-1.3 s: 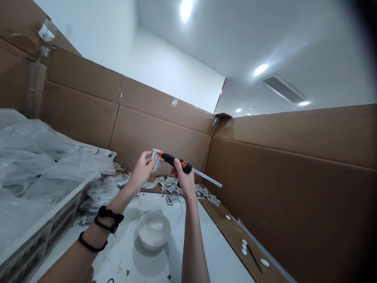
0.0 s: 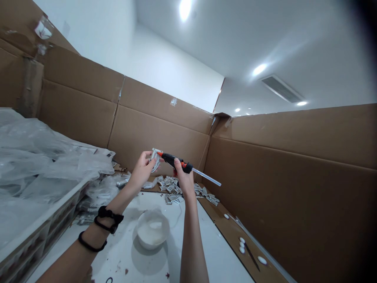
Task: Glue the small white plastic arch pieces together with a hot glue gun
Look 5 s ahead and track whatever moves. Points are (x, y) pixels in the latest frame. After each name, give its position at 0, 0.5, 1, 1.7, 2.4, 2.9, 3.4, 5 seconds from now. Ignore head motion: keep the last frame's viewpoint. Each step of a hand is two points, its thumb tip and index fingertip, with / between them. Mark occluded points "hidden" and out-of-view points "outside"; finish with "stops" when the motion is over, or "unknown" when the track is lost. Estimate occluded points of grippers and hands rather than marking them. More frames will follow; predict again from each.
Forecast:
black and orange hot glue gun: (175, 162) (175, 162) (185, 160) (176, 163) (174, 163) (174, 163) (188, 159) hidden
left hand: (160, 156)/(157, 154) (160, 155)/(156, 154) (159, 158)/(158, 156) (156, 158)/(151, 151) (157, 158)/(154, 150) (158, 158)/(154, 151) (158, 160)/(153, 152) (138, 185)/(138, 182)

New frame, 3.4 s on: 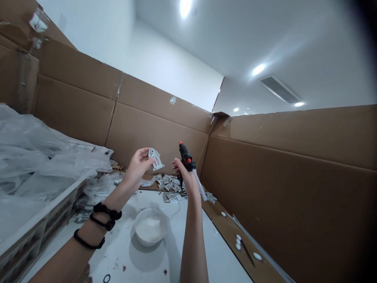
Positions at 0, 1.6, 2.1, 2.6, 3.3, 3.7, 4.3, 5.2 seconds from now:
black and orange hot glue gun: (186, 158) hidden (168, 189) (173, 167) (171, 160) (177, 156) (169, 156) (164, 158)
white plastic arch piece: (156, 159) hidden (162, 196) (162, 196) hidden hidden hidden hidden
small clear plastic bag: hidden (131, 182) (131, 182) (139, 177) (156, 165) (156, 165) (149, 167) (152, 171)
left hand: (157, 158)/(151, 150) (136, 183)/(136, 181) (132, 192)/(131, 187) unknown

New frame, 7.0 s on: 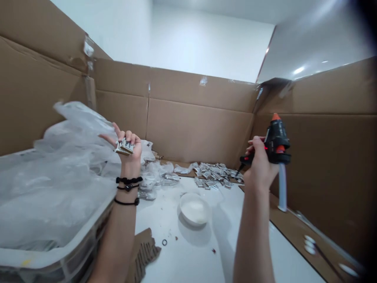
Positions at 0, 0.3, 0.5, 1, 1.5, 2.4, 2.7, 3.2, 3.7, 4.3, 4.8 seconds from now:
black and orange hot glue gun: (275, 141) (274, 142) (274, 140) (265, 141) (223, 140) (186, 151) (188, 150) (193, 146) (196, 143) (221, 138) (215, 143)
white plastic arch piece: (124, 147) (157, 155) (177, 193) (181, 198) (196, 171) (172, 157) (174, 155) (178, 150) (179, 147) (187, 137) (188, 137)
thin translucent arch insert: hidden hidden hidden hidden (201, 142) (176, 159) (176, 157) (180, 153) (182, 150) hidden hidden
left hand: (96, 136)/(113, 126) (161, 132)/(169, 131) (206, 182)/(205, 178) (209, 174)/(208, 174) (207, 146)/(202, 149) (157, 144)/(162, 146) (158, 140)/(164, 146) (161, 138)/(166, 140) (165, 135)/(166, 134) (190, 137)/(189, 143) (192, 140)/(191, 142)
right hand: (257, 136)/(256, 140) (258, 137)/(255, 141) (259, 138)/(254, 140) (249, 139)/(246, 139) (212, 141)/(210, 145) (184, 159)/(187, 162) (185, 157)/(189, 159) (185, 152)/(189, 151) (187, 149)/(187, 145) (212, 135)/(211, 142) (213, 140)/(209, 153)

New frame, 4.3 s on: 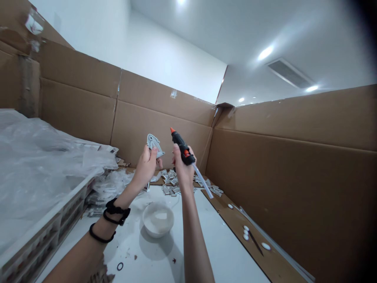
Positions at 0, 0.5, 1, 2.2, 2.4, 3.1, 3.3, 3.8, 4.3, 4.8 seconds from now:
white plastic arch piece: (154, 146) (155, 146) (157, 148) (157, 149) (158, 148) (156, 155) stops
right hand: (176, 146)/(175, 152) (177, 151)/(173, 162) (175, 150)/(174, 164) (177, 151)/(178, 165) (178, 150)/(179, 164) (187, 146)/(180, 158) (184, 148)/(178, 161) (182, 149)/(179, 166) stops

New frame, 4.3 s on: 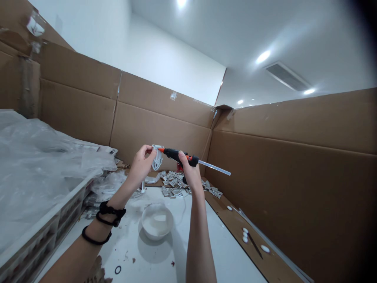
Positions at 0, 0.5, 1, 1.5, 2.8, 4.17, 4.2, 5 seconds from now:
black and orange hot glue gun: (180, 156) (180, 156) (182, 155) (191, 158) (175, 152) (175, 150) (174, 150) (172, 151)
white plastic arch piece: (157, 157) (157, 157) (157, 157) (158, 155) (158, 153) (160, 149) stops
left hand: (158, 151)/(156, 153) (158, 150)/(157, 153) (158, 150)/(155, 152) (159, 150)/(154, 152) (159, 149)/(161, 149) (155, 150)/(155, 148) stops
right hand: (180, 151)/(179, 169) (180, 151)/(181, 170) (180, 151)/(181, 167) (183, 159)/(189, 164) (164, 157)/(165, 157) stops

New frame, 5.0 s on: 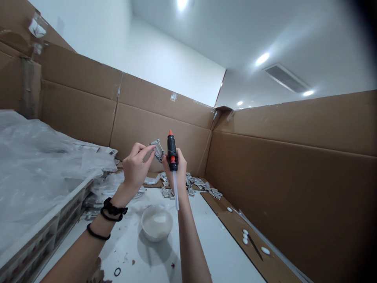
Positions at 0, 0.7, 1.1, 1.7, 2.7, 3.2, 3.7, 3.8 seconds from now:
black and orange hot glue gun: (172, 152) (166, 153) (158, 156) (160, 155) (165, 154) (177, 152) (181, 153) (181, 153)
left hand: (154, 151)/(155, 146) (151, 148)/(151, 147) (146, 147)/(146, 147) (146, 147)/(146, 147) (149, 148)/(149, 148) (154, 152)/(156, 150) (154, 150)/(151, 144) (156, 150)/(155, 147)
right hand: (165, 156)/(168, 158) (161, 159)/(165, 160) (156, 163)/(156, 162) (156, 162)/(158, 162) (157, 160)/(163, 162) (166, 154)/(168, 156) (170, 154)/(172, 155) (170, 154)/(171, 156)

